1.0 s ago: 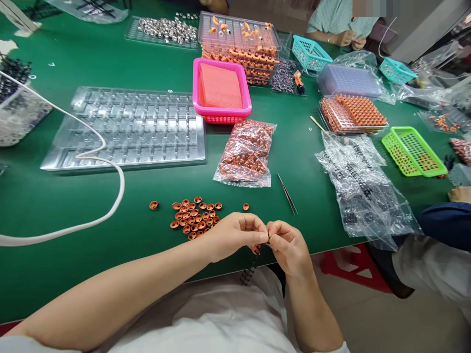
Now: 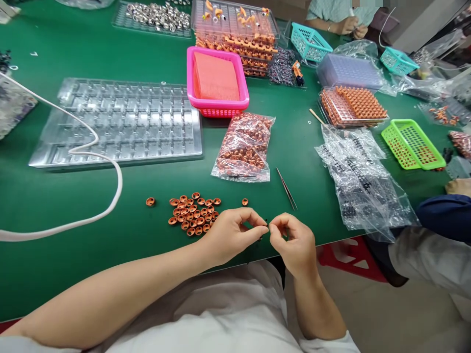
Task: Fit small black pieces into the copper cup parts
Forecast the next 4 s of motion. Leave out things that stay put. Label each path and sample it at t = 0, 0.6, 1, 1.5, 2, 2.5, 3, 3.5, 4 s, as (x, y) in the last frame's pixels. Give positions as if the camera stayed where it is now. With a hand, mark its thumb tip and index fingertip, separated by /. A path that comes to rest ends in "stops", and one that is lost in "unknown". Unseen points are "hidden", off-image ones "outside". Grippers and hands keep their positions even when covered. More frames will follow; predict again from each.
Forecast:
left hand: (268, 230)/(264, 232) (266, 219)/(262, 221) (267, 217)/(261, 219) (268, 218)/(261, 219) (268, 219)/(261, 220) (271, 226)/(264, 227) (268, 230)/(265, 228) (266, 227)/(264, 230) (266, 223)/(261, 225)
right hand: (273, 227)/(272, 232) (275, 217)/(273, 223) (277, 216)/(272, 219) (281, 222)/(273, 219) (280, 221)/(272, 219) (270, 226)/(271, 231) (271, 227)/(271, 232) (273, 226)/(270, 229) (279, 222)/(276, 227)

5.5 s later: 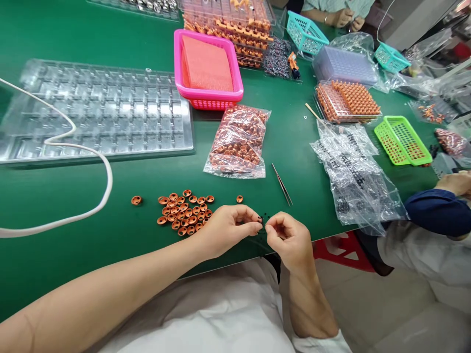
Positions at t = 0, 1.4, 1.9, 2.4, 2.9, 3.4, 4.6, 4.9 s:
right hand: (269, 227)/(268, 232) (280, 218)/(274, 220) (268, 230)/(267, 236) (270, 228)/(269, 234) (278, 222)/(275, 227) (277, 222)/(275, 226) (270, 233)/(271, 237) (270, 230)/(269, 236)

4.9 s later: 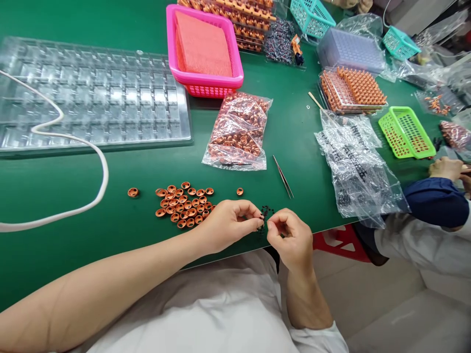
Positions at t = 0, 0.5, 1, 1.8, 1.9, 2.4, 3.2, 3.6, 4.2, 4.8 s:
black plastic sprue with small pieces: (263, 219) (262, 215) (261, 214) (261, 212) (262, 212) (265, 214) (264, 209) (265, 212) (264, 207) (264, 205)
right hand: (271, 222)/(270, 228) (268, 219)/(266, 224) (281, 213)/(278, 218) (281, 217)/(277, 218) (276, 223)/(272, 224) (268, 229)/(268, 234) (270, 223)/(266, 226) (274, 216)/(271, 220) (281, 218)/(276, 221) (279, 222)/(275, 222)

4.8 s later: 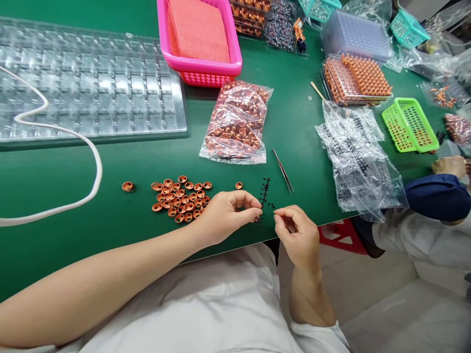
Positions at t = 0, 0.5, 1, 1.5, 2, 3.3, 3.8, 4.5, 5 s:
right hand: (278, 216)/(274, 216) (267, 219)/(267, 222) (269, 220)/(269, 224) (270, 218)/(266, 222) (268, 214)/(264, 218) (284, 205)/(279, 209) (270, 220)/(269, 224) (271, 218)/(271, 223) (285, 204)/(281, 208)

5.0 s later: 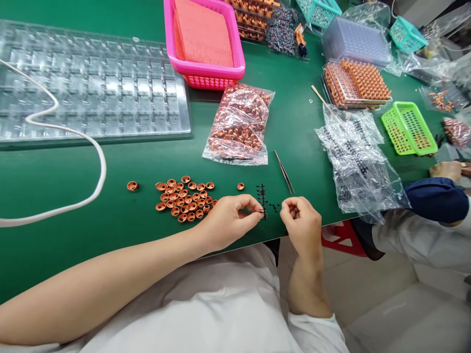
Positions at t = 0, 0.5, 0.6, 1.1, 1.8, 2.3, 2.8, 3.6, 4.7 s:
right hand: (286, 205)/(283, 208) (284, 203)/(280, 206) (284, 202)/(280, 205) (274, 217)/(271, 221) (271, 215)/(269, 220) (284, 206)/(280, 210) (286, 209)/(282, 213) (282, 214)/(279, 213) (291, 206)/(287, 210)

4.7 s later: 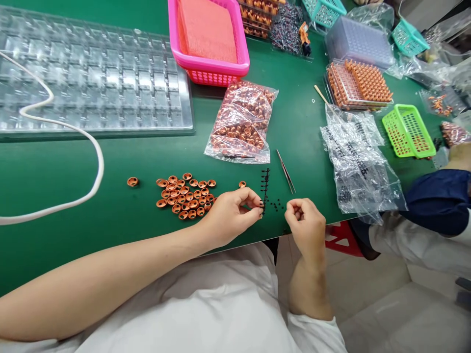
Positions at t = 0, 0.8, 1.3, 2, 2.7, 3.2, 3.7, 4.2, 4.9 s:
black plastic sprue with small pieces: (265, 190) (265, 192) (265, 196) (264, 200) (260, 242) (256, 234) (257, 229) (259, 227) (261, 234)
left hand: (264, 211)/(260, 210) (265, 212)/(260, 210) (254, 240)/(267, 239) (269, 201)/(261, 201) (271, 227)/(267, 228) (262, 222)/(262, 225) (265, 216)/(263, 220) (267, 214)/(264, 219) (270, 221)/(267, 223)
right hand: (292, 206)/(288, 209) (292, 205)/(286, 204) (291, 215)/(286, 208) (278, 222)/(280, 216) (275, 216)/(275, 221) (276, 213)/(273, 216) (283, 213)/(281, 218) (287, 212)/(282, 213) (276, 217)/(273, 221)

